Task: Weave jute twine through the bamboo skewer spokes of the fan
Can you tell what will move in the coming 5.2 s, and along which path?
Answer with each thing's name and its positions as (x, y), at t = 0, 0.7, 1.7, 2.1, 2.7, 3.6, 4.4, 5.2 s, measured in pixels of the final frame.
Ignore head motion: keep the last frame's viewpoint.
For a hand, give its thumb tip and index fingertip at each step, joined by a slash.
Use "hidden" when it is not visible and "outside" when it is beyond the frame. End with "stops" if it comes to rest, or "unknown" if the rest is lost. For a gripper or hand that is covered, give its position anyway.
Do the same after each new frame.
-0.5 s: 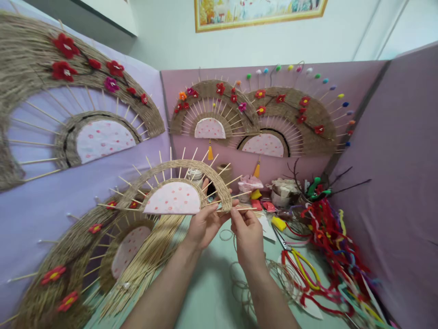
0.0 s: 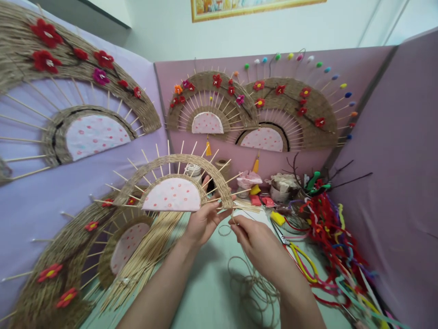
semicircular skewer and jute fan without flowers: (177, 184) (186, 180) (199, 183) (204, 184) (211, 184) (211, 186) (217, 194) (209, 198)
loose jute twine: (250, 283) (258, 287) (256, 288) (259, 288) (257, 288) (259, 288) (261, 293) (258, 292)
left hand: (221, 203)/(219, 181) (221, 213)/(229, 202) (223, 223)/(238, 210) (221, 235)/(234, 196) (222, 236)/(240, 199) (208, 239)/(235, 211) (207, 252)/(238, 225) (184, 240)/(215, 233)
right hand: (235, 226)/(236, 237) (263, 213)/(262, 218) (268, 211)/(270, 215) (265, 212)/(267, 216) (256, 207)/(255, 211) (277, 210)/(273, 209) (263, 205)/(264, 202) (265, 220)/(265, 212)

